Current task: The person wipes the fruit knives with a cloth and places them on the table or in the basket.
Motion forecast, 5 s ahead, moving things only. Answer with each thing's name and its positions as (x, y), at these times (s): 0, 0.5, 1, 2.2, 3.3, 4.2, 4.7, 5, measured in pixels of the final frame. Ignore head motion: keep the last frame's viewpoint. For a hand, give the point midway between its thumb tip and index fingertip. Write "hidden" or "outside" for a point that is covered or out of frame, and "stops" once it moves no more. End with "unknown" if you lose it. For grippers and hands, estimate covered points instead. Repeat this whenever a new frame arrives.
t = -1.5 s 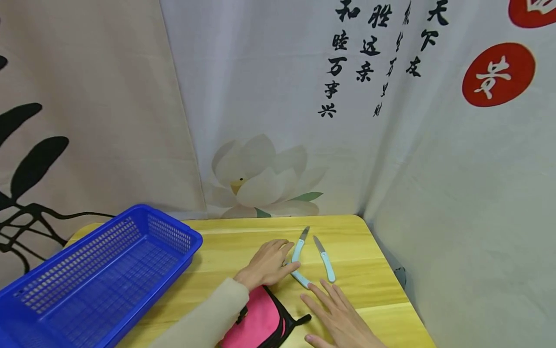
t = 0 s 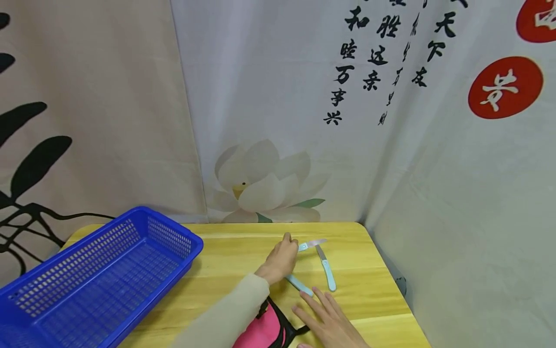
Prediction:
fruit knife with light blue handle: (305, 246) (274, 240) (240, 252) (212, 277) (230, 278) (238, 282) (237, 279) (231, 276)
pink cloth with black trim: (265, 328) (265, 328) (265, 328) (245, 339) (272, 315) (236, 312) (251, 281) (264, 268)
left hand: (290, 251) (264, 244) (236, 258) (207, 287) (225, 285) (232, 286) (229, 288) (224, 283)
right hand: (290, 324) (271, 320) (243, 326) (231, 327) (263, 277) (249, 276) (261, 256) (272, 250)

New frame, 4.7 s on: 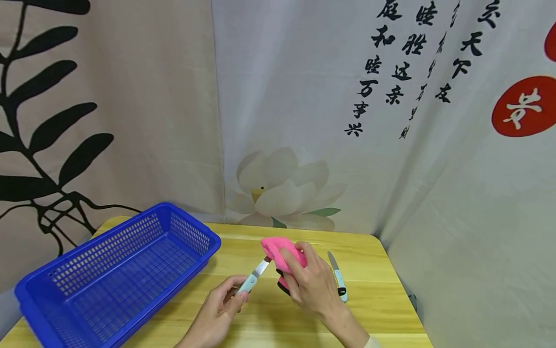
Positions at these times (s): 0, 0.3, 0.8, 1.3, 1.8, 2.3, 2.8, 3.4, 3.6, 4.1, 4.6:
pink cloth with black trim: (286, 258) (296, 251) (264, 278) (263, 277) (277, 264) (296, 251) (260, 278) (260, 277) (267, 271) (278, 262) (293, 251)
right hand: (277, 257) (288, 252) (258, 282) (257, 281) (269, 264) (287, 252) (253, 281) (255, 281) (260, 275) (270, 265) (286, 252)

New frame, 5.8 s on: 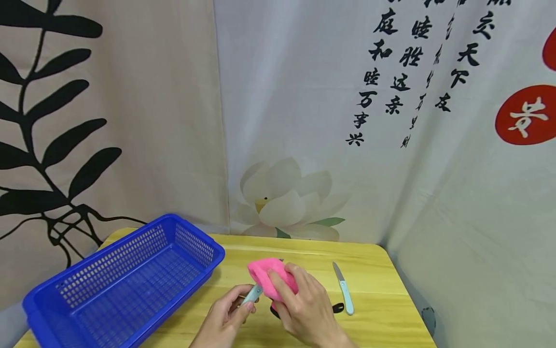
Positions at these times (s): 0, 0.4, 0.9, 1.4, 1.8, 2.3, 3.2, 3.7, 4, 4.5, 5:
fruit knife with light blue handle: (256, 291) (259, 290) (256, 287) (258, 287) (256, 292) (260, 289) (245, 283) (245, 281) (244, 286) (247, 285) (249, 286)
pink cloth with black trim: (273, 279) (286, 269) (305, 257) (277, 281) (271, 286) (284, 274) (315, 270) (293, 280) (268, 289) (271, 281) (292, 267)
left hand: (251, 294) (252, 296) (251, 294) (256, 289) (257, 292) (255, 294) (241, 286) (238, 283) (242, 286) stops
right hand: (267, 283) (278, 271) (297, 258) (269, 285) (266, 290) (275, 276) (305, 269) (283, 279) (260, 289) (264, 283) (285, 267)

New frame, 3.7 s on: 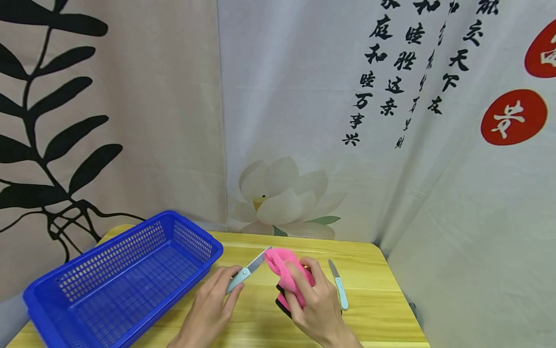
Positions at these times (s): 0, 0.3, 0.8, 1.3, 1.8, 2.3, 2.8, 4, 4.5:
pink cloth with black trim: (290, 274) (266, 281) (269, 274) (289, 262) (286, 271) (263, 285) (269, 276) (277, 275) (263, 284)
left hand: (237, 276) (241, 280) (241, 281) (241, 283) (238, 281) (242, 284) stops
right hand: (281, 273) (259, 282) (262, 277) (282, 262) (278, 270) (256, 285) (261, 280) (268, 275) (258, 287)

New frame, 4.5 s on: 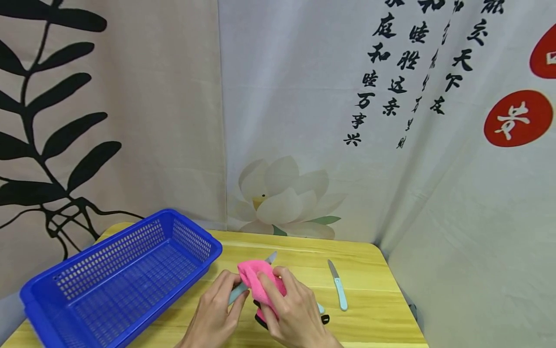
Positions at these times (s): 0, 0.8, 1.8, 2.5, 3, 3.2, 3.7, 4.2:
fruit knife with light blue handle: (242, 285) (247, 283) (245, 281) (242, 284) (241, 284) (234, 285) (191, 266) (156, 247)
pink cloth with black trim: (262, 284) (278, 268) (269, 281) (263, 281) (279, 266) (288, 260) (300, 266) (306, 270)
left hand: (241, 287) (241, 286) (241, 285) (240, 285) (235, 289) (227, 290) (186, 271) (151, 250)
right hand: (257, 288) (270, 270) (262, 281) (256, 283) (271, 265) (281, 260) (292, 266) (298, 270)

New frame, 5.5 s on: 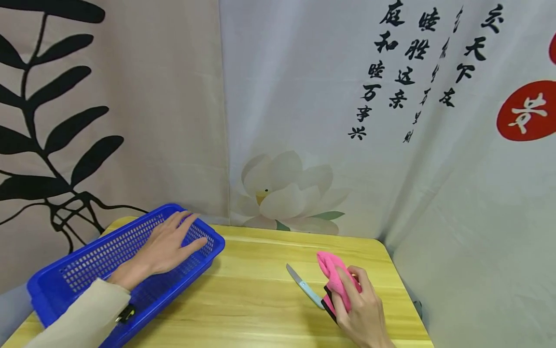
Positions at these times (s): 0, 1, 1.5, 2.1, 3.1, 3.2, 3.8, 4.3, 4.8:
fruit knife with light blue handle: (306, 287) (306, 287) (311, 289) (313, 288) (299, 271) (294, 267) (264, 257) (255, 264) (247, 271)
pink cloth with black trim: (339, 278) (363, 287) (362, 289) (361, 289) (354, 290) (353, 288) (325, 275) (280, 271) (269, 269)
left hand: (198, 227) (303, 283) (306, 291) (305, 294) (283, 280) (278, 276) (251, 266) (249, 270) (248, 279)
right hand: (329, 279) (355, 287) (354, 289) (354, 290) (348, 288) (348, 288) (317, 274) (271, 272) (263, 271)

